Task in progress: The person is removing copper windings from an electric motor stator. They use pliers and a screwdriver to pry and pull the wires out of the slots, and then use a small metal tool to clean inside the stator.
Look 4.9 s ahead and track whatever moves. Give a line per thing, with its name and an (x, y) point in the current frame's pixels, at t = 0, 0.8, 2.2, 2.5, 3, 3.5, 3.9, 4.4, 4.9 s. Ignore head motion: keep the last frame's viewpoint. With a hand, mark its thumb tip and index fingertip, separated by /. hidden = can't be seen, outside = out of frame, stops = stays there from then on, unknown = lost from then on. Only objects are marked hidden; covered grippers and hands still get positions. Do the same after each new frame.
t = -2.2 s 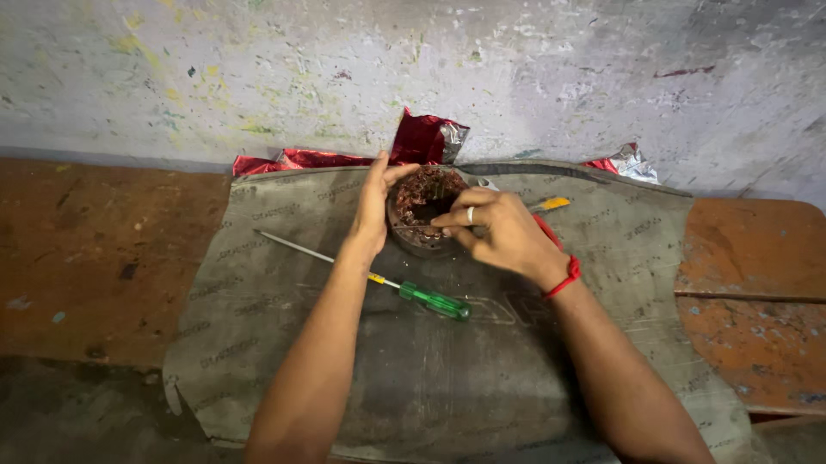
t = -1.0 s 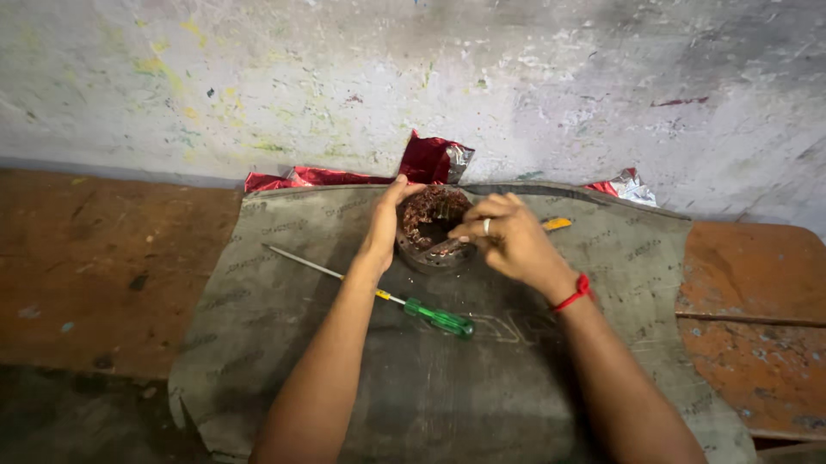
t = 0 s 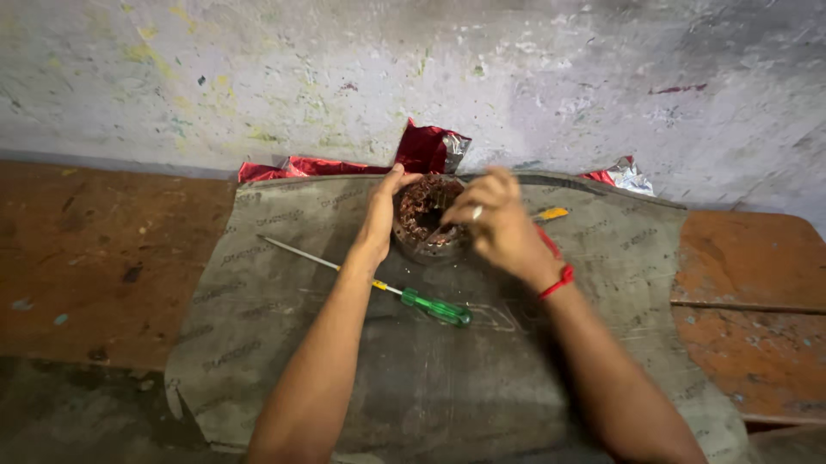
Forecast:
flat metal blade: (445, 227) (440, 228) (444, 230) (455, 223) (454, 221) (452, 219) (451, 220) (458, 214) (436, 228)
right hand: (482, 228)/(449, 221) (472, 227)/(445, 220) (466, 226)/(445, 223) (487, 217)/(460, 210) (485, 210)/(459, 205) (488, 217)/(458, 210) (481, 214)/(458, 207) (490, 208)/(465, 201) (469, 227)/(441, 218)

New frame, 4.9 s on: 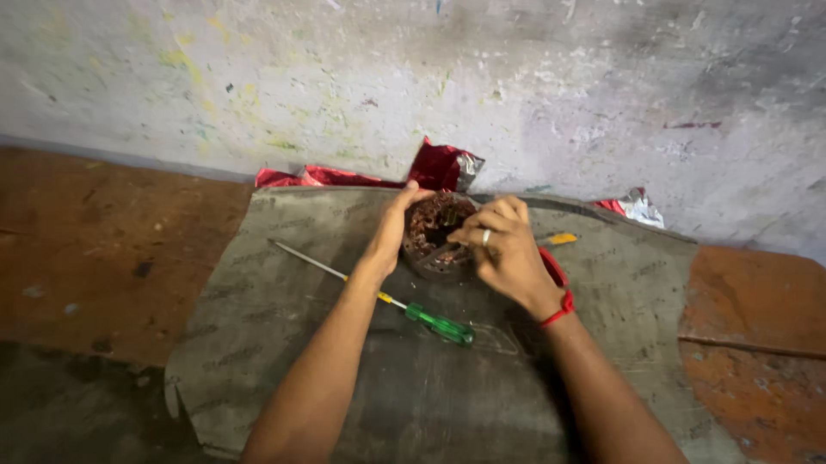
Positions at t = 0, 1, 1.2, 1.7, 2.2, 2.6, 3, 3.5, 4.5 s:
flat metal blade: (448, 247) (441, 248) (443, 247) (448, 243) (453, 244) (459, 237) (448, 245) (457, 239) (432, 253)
right hand: (481, 248)/(453, 238) (475, 249)/(450, 237) (473, 248)/(449, 237) (479, 242)/(455, 233) (490, 240)/(463, 233) (489, 234)/(470, 225) (488, 239)/(458, 236) (493, 237)/(465, 226) (464, 251)/(439, 246)

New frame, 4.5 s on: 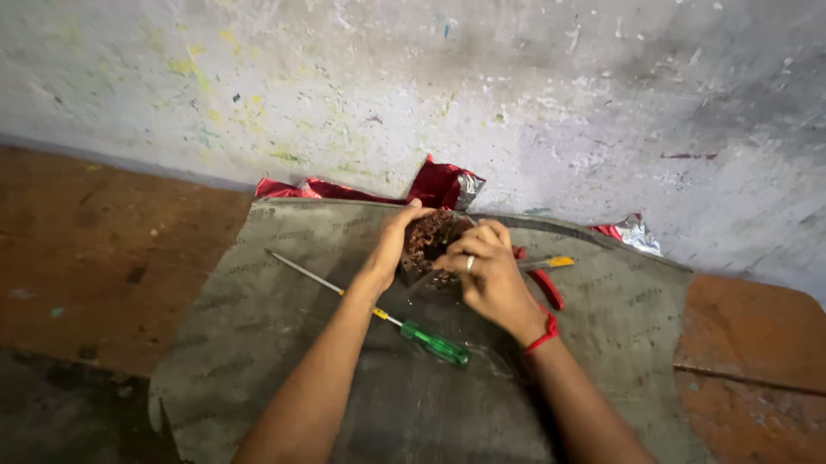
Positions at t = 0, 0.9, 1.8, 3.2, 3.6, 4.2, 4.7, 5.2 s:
flat metal blade: (432, 273) (456, 268) (450, 268) (610, 284) stops
red-handled pliers: (536, 276) (536, 276) (536, 276) (519, 276) (523, 274) (544, 244) (529, 239) (530, 237)
left hand: (416, 204)/(438, 214) (417, 205)/(439, 214) (417, 204)/(439, 214) (427, 219)/(436, 212) (433, 220)/(440, 211) stops
right hand: (464, 272)/(439, 267) (484, 265)/(460, 255) (477, 269)/(453, 261) (512, 255)/(513, 240) (500, 283)/(527, 265) (551, 216)/(528, 223) (530, 263)/(521, 215) (531, 258)/(517, 238)

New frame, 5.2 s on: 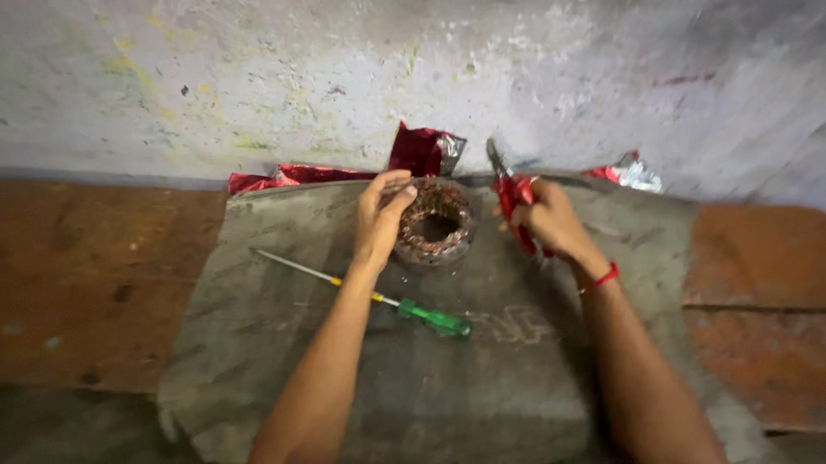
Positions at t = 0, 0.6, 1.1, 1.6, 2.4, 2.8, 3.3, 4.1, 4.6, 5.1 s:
red-handled pliers: (510, 193) (493, 221) (502, 194) (511, 207) (508, 218) (509, 226) (509, 226) (507, 225) (506, 215) (509, 208)
left hand: (412, 191)/(410, 174) (403, 184)/(410, 182) (387, 179)/(392, 181) (391, 183)/(396, 186) (392, 185)/(397, 188) (393, 185)/(398, 190) (395, 183)/(399, 197) (394, 184)/(400, 188) stops
right hand: (518, 215)/(501, 195) (489, 229)/(487, 221) (496, 211)/(491, 184) (519, 218)/(508, 192) (523, 241)/(498, 197) (518, 241)/(509, 192) (501, 226)/(514, 205) (504, 232)/(504, 214) (515, 221)/(507, 212) (513, 205)/(520, 212)

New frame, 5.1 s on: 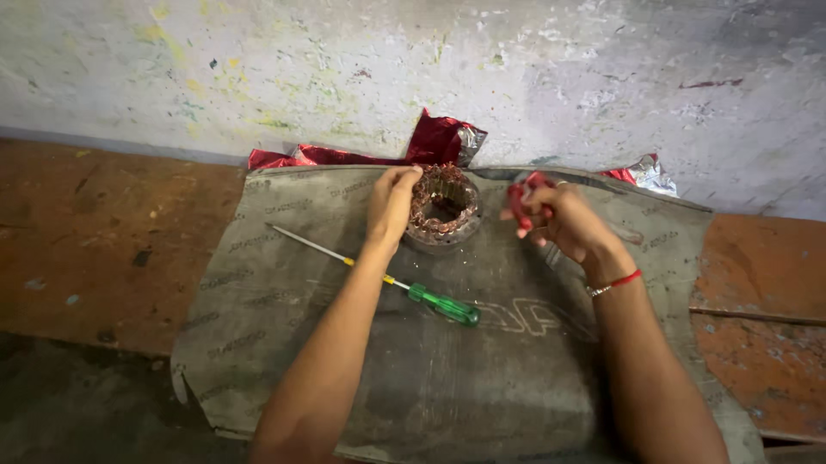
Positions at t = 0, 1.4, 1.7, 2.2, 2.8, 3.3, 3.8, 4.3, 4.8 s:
red-handled pliers: (525, 200) (532, 182) (539, 182) (555, 192) (549, 193) (550, 192) (551, 194) (557, 193) (543, 197)
right hand: (529, 197)/(536, 205) (525, 173)/(545, 179) (542, 174)/(544, 156) (575, 176)/(576, 166) (549, 186)/(558, 157) (548, 191)/(563, 155) (553, 190)/(565, 164) (585, 179)/(595, 149) (572, 187)/(572, 158)

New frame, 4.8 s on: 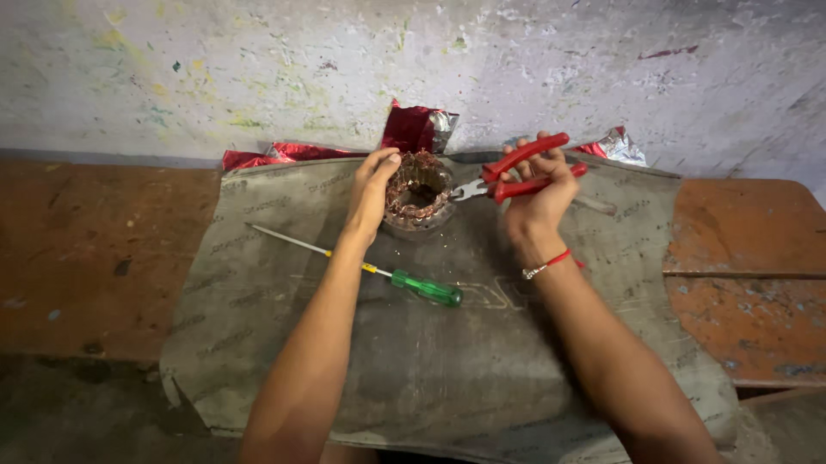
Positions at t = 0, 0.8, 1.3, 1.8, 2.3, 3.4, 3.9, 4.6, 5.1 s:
red-handled pliers: (515, 175) (509, 184) (509, 187) (512, 183) (511, 182) (504, 201) (524, 186) (511, 177) (510, 183)
right hand: (542, 162)/(541, 135) (541, 174)/(528, 158) (540, 174)/(536, 163) (531, 173)/(534, 155) (533, 173)/(545, 154) (520, 180)/(527, 172) (543, 168)/(550, 143) (530, 171)/(540, 141) (525, 181)/(545, 152)

